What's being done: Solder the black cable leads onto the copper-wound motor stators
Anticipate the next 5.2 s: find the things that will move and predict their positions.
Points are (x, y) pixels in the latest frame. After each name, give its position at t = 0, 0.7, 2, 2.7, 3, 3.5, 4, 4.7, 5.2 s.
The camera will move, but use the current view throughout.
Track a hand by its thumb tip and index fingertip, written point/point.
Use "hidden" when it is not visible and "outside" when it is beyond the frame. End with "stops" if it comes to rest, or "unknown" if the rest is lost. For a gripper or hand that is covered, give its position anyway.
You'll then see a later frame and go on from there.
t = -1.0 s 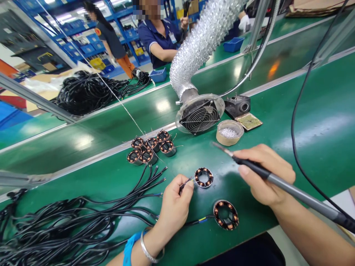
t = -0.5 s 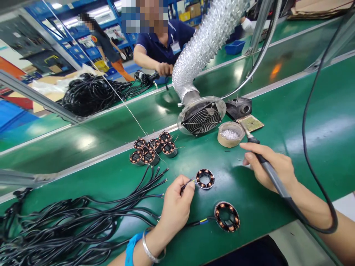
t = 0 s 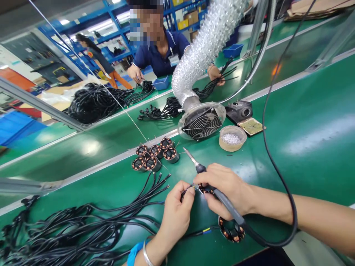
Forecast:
soldering iron: (215, 192) (261, 235) (266, 231) (267, 229) (267, 228) (214, 201) (252, 214) (263, 219) (260, 221)
thin solder wire: (123, 109) (122, 108) (125, 113) (127, 117) (125, 117) (120, 107) (128, 99) (127, 106) (126, 105)
left hand: (193, 186)/(191, 197) (195, 189)/(193, 201) (195, 189)/(193, 201) (194, 188)/(193, 200) (194, 187)/(193, 199) (194, 190)/(198, 200) (196, 188)/(193, 199) stops
right hand: (208, 190)/(196, 185) (239, 223)/(220, 214) (242, 219)/(222, 209) (241, 217)/(224, 209) (240, 217)/(224, 206) (201, 191)/(189, 192) (225, 199)/(211, 189) (234, 210)/(219, 206) (234, 213)/(218, 208)

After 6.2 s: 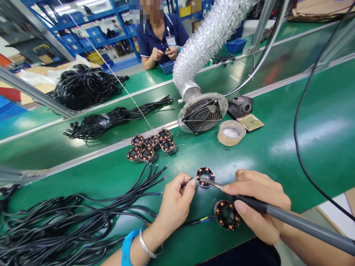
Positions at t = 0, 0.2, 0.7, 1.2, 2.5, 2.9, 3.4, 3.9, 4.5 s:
soldering iron: (269, 210) (273, 206) (262, 163) (215, 185) (222, 184) (221, 186) (221, 185) stops
black power cable: (125, 201) (125, 200) (124, 202) (125, 200) (129, 198) (128, 198) (130, 196) (131, 195) (126, 198)
thin solder wire: (125, 90) (125, 89) (123, 86) (124, 92) (118, 97) (122, 95) (127, 99) (128, 101) (122, 95)
left hand: (195, 180)/(191, 192) (194, 179)/(191, 191) (195, 180)/(191, 192) (193, 179)/(191, 190) (198, 184)/(194, 186) (196, 182)/(192, 190) (197, 182)/(195, 191) (199, 184)/(196, 188) (196, 179)/(195, 183)
right hand: (239, 201)/(223, 194) (243, 197)/(229, 189) (244, 153)/(239, 144) (206, 183)/(198, 179) (210, 180)/(200, 179) (212, 180)/(202, 181) (212, 180)/(202, 181) (211, 180)/(201, 180) (209, 181)/(199, 177)

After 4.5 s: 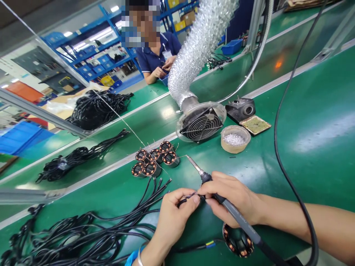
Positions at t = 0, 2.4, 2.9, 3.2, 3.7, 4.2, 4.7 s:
soldering iron: (223, 201) hidden hidden (142, 117) (162, 114) (185, 176) (226, 181)
copper-wound stator: hidden hidden hidden (136, 124) (157, 119) (137, 126) (137, 126)
copper-wound stator: (238, 239) hidden hidden (135, 130) (156, 123) (131, 133) (131, 133)
copper-wound stator: (138, 170) (138, 170) (138, 170) (138, 170) (138, 170) (135, 176) (190, 203)
copper-wound stator: (141, 155) (141, 155) (141, 155) (141, 155) (141, 155) (137, 163) (181, 183)
black power cable: (129, 220) outside outside (36, 122) (92, 146) stops
black power cable: (133, 234) outside outside (40, 127) (87, 150) stops
thin solder wire: (119, 117) (52, 200) (65, 175) (71, 163) (80, 145) (138, 142) (177, 141)
left hand: (199, 195)/(200, 198) outside outside (41, 128)/(32, 120) (89, 164)/(99, 169) (137, 169)/(134, 169) (184, 193)/(182, 194)

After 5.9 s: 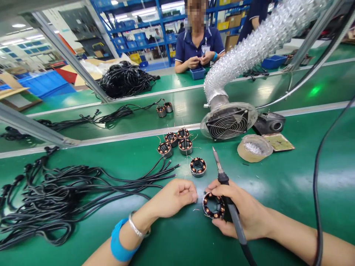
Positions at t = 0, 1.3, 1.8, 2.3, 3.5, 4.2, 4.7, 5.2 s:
soldering iron: (229, 203) (235, 198) hidden hidden (227, 197) (228, 195) (269, 175) (248, 181)
copper-wound stator: (214, 205) (220, 201) hidden hidden hidden (221, 196) stops
black power cable: (119, 185) (119, 185) (121, 191) (111, 212) (130, 210) (130, 209) (130, 204) (129, 207)
thin solder wire: (177, 115) (179, 155) (120, 131) (147, 135) (175, 104) (179, 103) (175, 105) (174, 106)
left hand: (205, 197)/(195, 201) (216, 223)/(217, 226) (127, 189)/(128, 188) (112, 205)/(115, 212) (205, 189)/(206, 205) (200, 183)/(197, 194) (195, 179)/(195, 189) (194, 177)/(195, 187)
right hand: (221, 215)/(213, 194) (222, 206)/(215, 186) unknown

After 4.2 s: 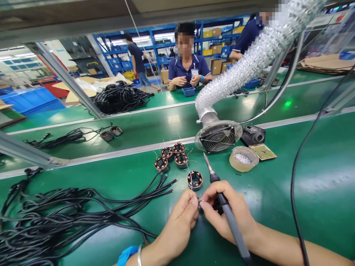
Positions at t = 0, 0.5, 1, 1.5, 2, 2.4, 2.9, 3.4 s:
soldering iron: (225, 205) (256, 183) (241, 191) (235, 204) (233, 211) (228, 212) (234, 215) (242, 215)
black power cable: (136, 228) (136, 222) (134, 225) (126, 233) (127, 231) (126, 233) (121, 239) (128, 228)
left hand: (198, 196)/(196, 208) (194, 192)/(194, 203) (193, 190)/(194, 201) (194, 194)/(196, 205) (194, 193)/(196, 206) (193, 195)/(196, 208) (197, 207)/(202, 216) (201, 210)/(204, 220)
right hand: (206, 202)/(206, 197) (233, 175)/(236, 173) (242, 179)/(234, 183) (216, 201)/(220, 200) (213, 204)/(211, 202) (212, 205)/(209, 202) (215, 211)/(214, 204) (225, 204)/(221, 204)

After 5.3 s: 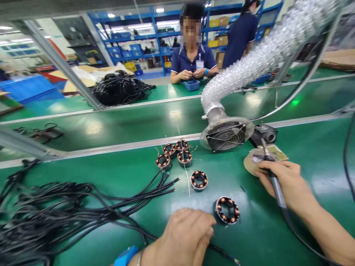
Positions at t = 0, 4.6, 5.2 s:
soldering iron: (273, 180) hidden (269, 249)
black power cable: (150, 236) (151, 244) (151, 244)
thin solder wire: (181, 137) (142, 143) (156, 171)
left hand: (209, 226)/(216, 225) (137, 199)/(137, 206) (212, 216)/(205, 223)

